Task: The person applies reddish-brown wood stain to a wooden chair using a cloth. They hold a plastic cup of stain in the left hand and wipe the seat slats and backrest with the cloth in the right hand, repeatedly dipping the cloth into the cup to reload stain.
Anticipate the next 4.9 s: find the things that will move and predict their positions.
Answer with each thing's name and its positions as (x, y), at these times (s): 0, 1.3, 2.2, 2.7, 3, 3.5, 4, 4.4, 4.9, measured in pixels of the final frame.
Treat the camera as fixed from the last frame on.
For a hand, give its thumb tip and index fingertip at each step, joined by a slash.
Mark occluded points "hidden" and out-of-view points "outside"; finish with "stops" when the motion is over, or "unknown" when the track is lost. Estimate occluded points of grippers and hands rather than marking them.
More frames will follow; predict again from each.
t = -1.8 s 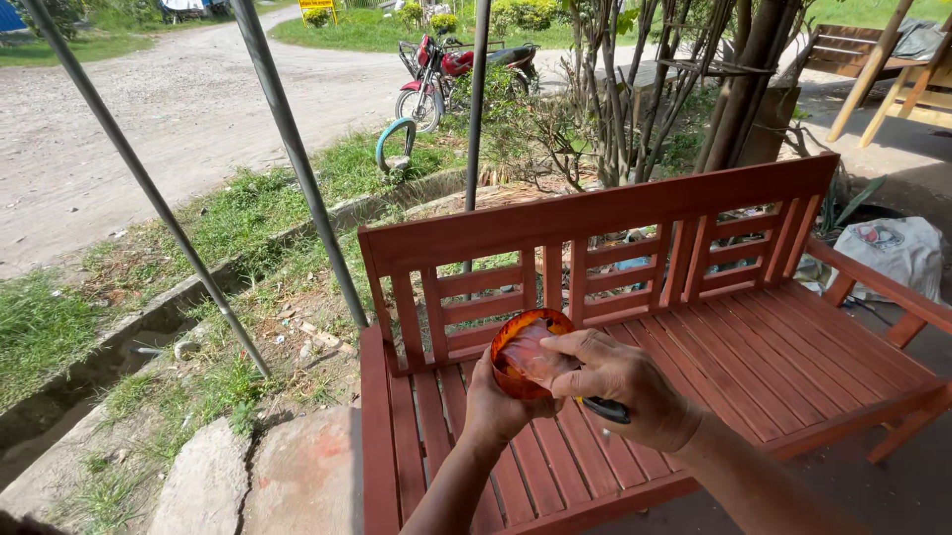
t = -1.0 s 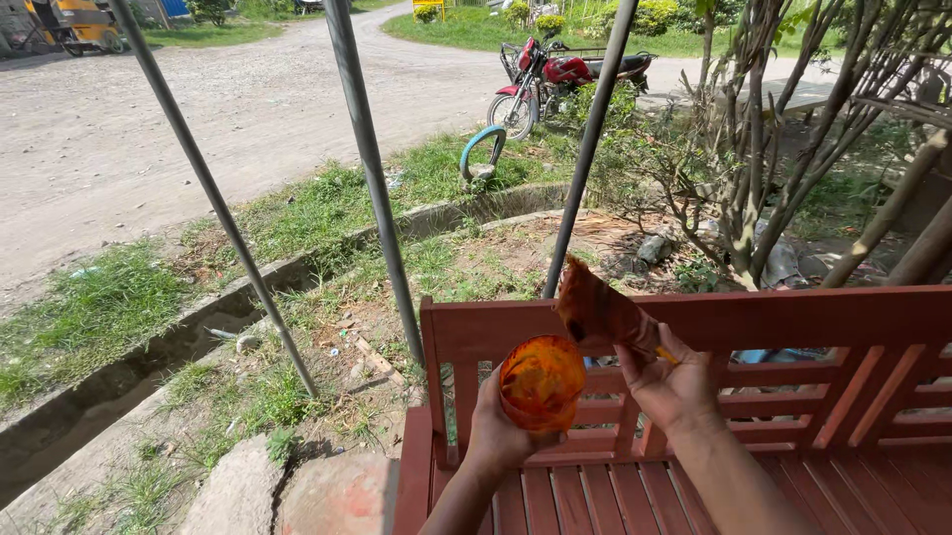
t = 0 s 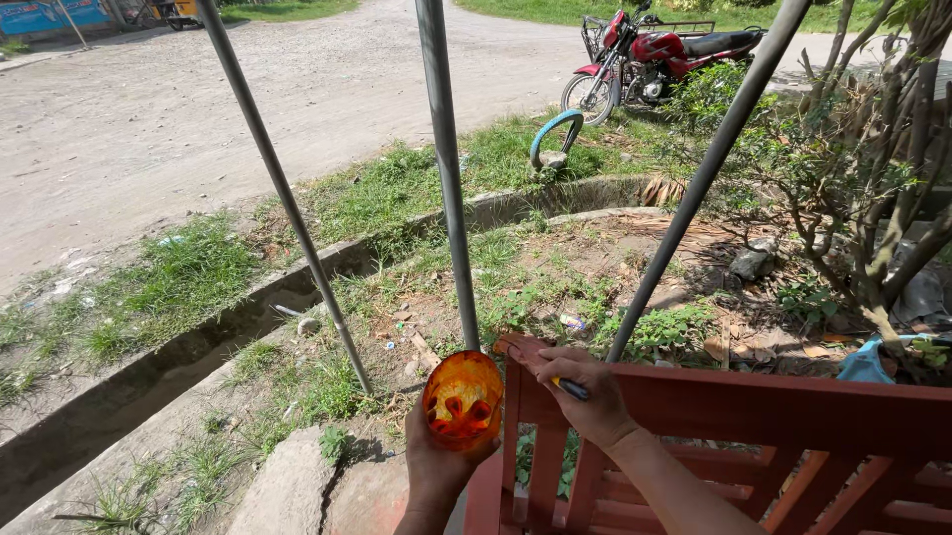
orange-stained plastic cup: (463, 400) (464, 385) (603, 396) (673, 410) (623, 403) (496, 390) (525, 382) (688, 385) (891, 398)
cloth-wrapped brush with yellow and black handle: (544, 369) (520, 377) (765, 401) outside (841, 397) (576, 377) (602, 372) (804, 394) outside
left hand: (497, 437)/(436, 387) (502, 417)/(449, 369) (649, 438)/(569, 378) (723, 457)/(629, 392) (670, 446)/(586, 383) (540, 429)/(470, 382) (567, 417)/(503, 370) (732, 430)/(654, 369) (942, 446)/(846, 378)
right hand: (545, 382)/(544, 378) (522, 397)/(515, 389) (777, 423)/(769, 421) outside (848, 409)/(842, 408) (580, 399)/(574, 401) (606, 384)/(603, 389) (814, 417)/(806, 415) outside

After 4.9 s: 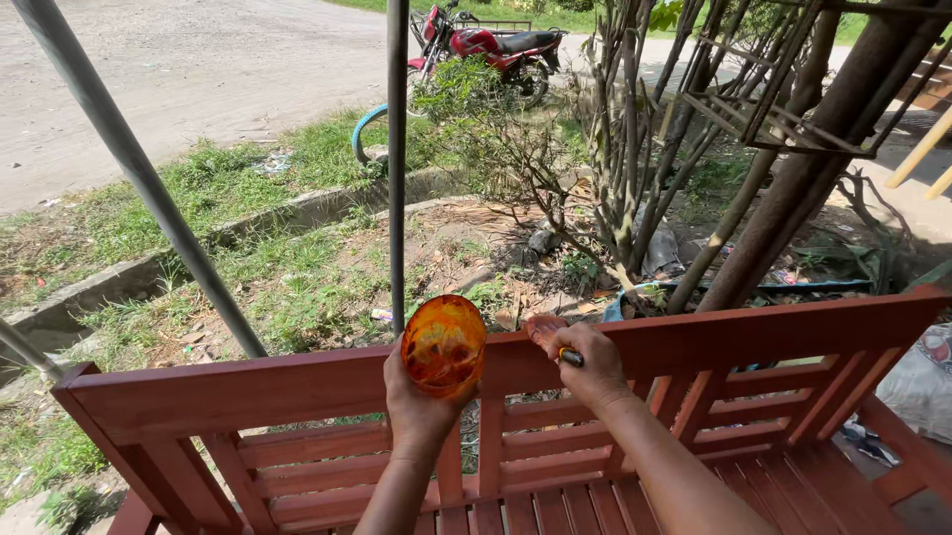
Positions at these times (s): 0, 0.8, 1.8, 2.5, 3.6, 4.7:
orange-stained plastic cup: (443, 346) (450, 323) (617, 317) (549, 314) (736, 311) (778, 295)
cloth-wrapped brush with yellow and black handle: (553, 337) (501, 356) (789, 319) (614, 344) (860, 316) (916, 322)
left hand: (477, 379)/(411, 335) (481, 355)/(419, 309) (651, 348)/(588, 305) (585, 339)/(525, 306) (773, 339)/(708, 301) (813, 324)/(752, 284)
right hand: (564, 356)/(557, 351) (506, 378)/(497, 374) (796, 330)/(789, 332) (618, 369)/(615, 365) (871, 332)/(868, 328) (922, 336)/(924, 333)

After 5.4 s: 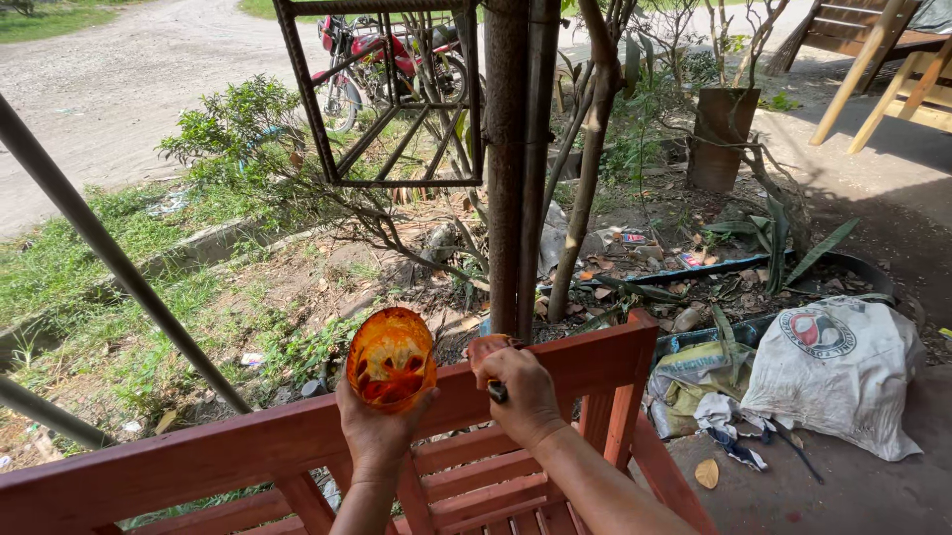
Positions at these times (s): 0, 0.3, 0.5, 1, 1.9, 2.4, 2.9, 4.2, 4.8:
orange-stained plastic cup: (391, 361) (374, 368) (371, 376) (300, 405) (36, 476) outside outside outside outside
cloth-wrapped brush with yellow and black handle: (491, 366) (561, 342) (659, 324) (542, 340) (244, 404) (140, 426) (38, 455) outside outside
left hand: (434, 390)/(365, 355) (418, 396)/(344, 366) (416, 402)/(345, 373) (349, 429)/(271, 402) (99, 497)/outside outside outside outside outside
right hand: (497, 384)/(486, 384) (565, 338)/(572, 336) (666, 316)/(677, 316) (546, 330)/(557, 325) (247, 394)/(258, 388) (138, 417)/(150, 411) (41, 449)/(49, 442) outside outside

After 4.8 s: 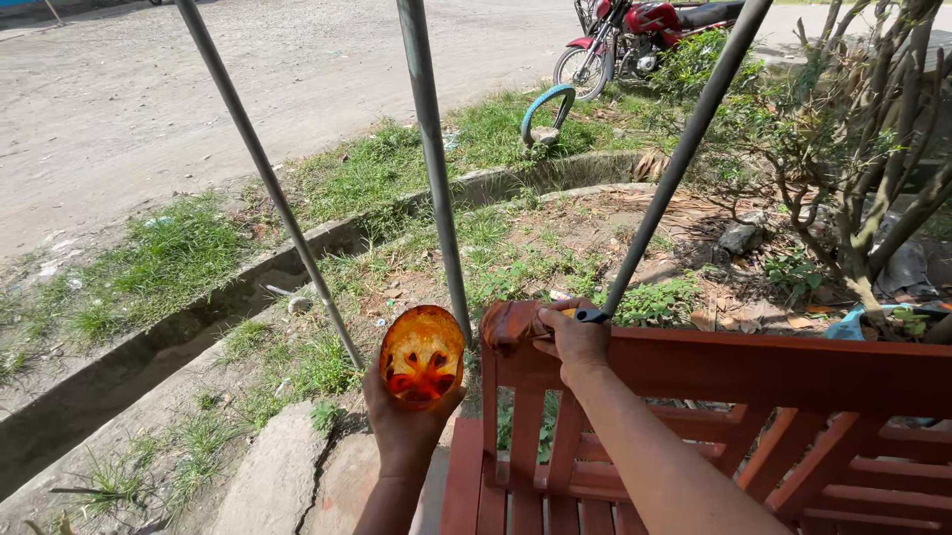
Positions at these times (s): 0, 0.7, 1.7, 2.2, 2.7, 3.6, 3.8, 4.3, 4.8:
orange-stained plastic cup: (421, 357) (421, 361) (439, 392) (470, 427) (490, 437) (466, 429) (467, 428) (544, 414) (692, 417)
cloth-wrapped brush with yellow and black handle: (535, 321) (515, 337) (520, 358) (498, 409) (507, 442) (555, 378) (544, 373) (697, 386) outside
left hand: (460, 390)/(384, 347) (461, 392)/(385, 355) (475, 422)/(411, 381) (494, 455)/(437, 395) (517, 472)/(468, 404) (492, 463)/(451, 406) (492, 465)/(448, 408) (576, 444)/(521, 393) (733, 455)/(664, 394)
right hand: (544, 308)/(556, 308) (518, 351)/(525, 345) (523, 373)/(527, 370) (508, 426)/(510, 421) (512, 469)/(506, 464) (564, 390)/(571, 389) (549, 383)/(555, 382) (702, 394)/(709, 391) outside

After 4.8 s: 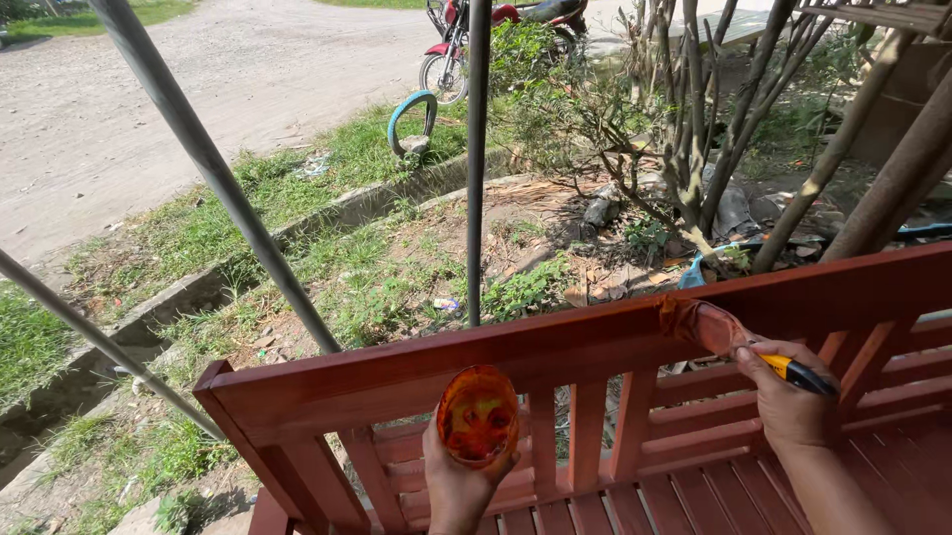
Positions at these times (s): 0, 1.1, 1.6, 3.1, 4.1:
orange-stained plastic cup: (478, 418) (211, 505) (165, 509) (403, 443) (186, 509)
cloth-wrapped brush with yellow and black handle: (739, 343) (362, 433) (247, 473) (733, 367) (329, 464)
left hand: (519, 446)/(450, 399) (256, 525)/(179, 494) (218, 532)/(135, 511) (447, 467)/(368, 435) (238, 529)/(146, 510)
right hand: (743, 349)/(752, 349) (336, 452)/(346, 444) (232, 507)/(233, 496) (730, 384)/(723, 375) (326, 483)/(311, 481)

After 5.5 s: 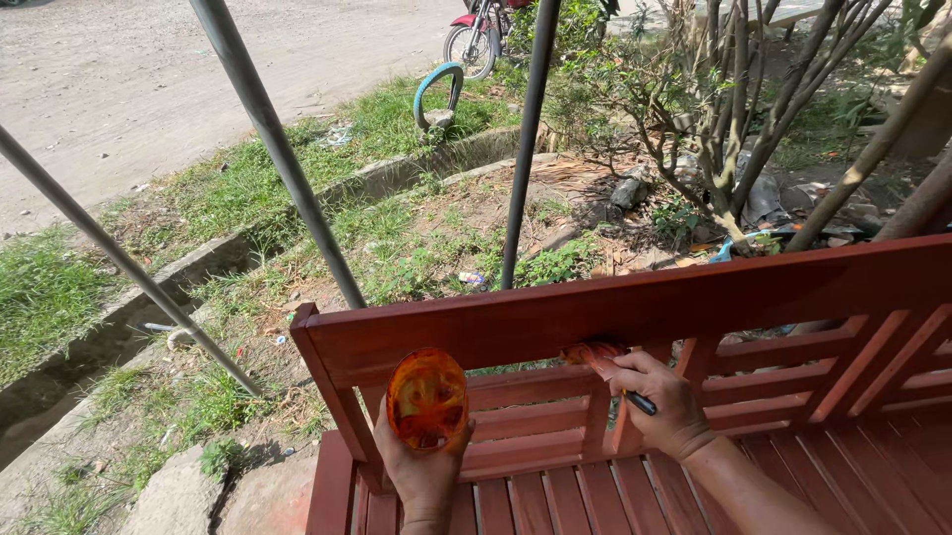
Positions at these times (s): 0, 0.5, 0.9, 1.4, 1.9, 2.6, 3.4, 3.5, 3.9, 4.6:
orange-stained plastic cup: (427, 401) (435, 398) (404, 401) (402, 402) (368, 413) (252, 438) (375, 390) (388, 387) (432, 408) (430, 445)
cloth-wrapped brush with yellow and black handle: (613, 373) (733, 343) (538, 386) (621, 374) (576, 380) (340, 418) (621, 354) (656, 347) (600, 331) (416, 462)
left hand: (469, 422)/(389, 391) (478, 420)/(398, 389) (444, 423)/(362, 394) (444, 425)/(362, 395) (413, 437)/(334, 406) (301, 460)/(211, 438) (418, 416)/(338, 380) (430, 415)/(350, 377) (459, 435)/(391, 375) (457, 473)/(392, 401)
right hand: (628, 390)/(615, 385) (738, 360)/(727, 355) (533, 405)/(525, 403) (633, 394)/(624, 393) (576, 399)/(566, 399) (339, 445)/(327, 438) (625, 368)/(628, 362) (662, 360)/(665, 354) (606, 335)/(611, 335) (433, 494)/(431, 484)

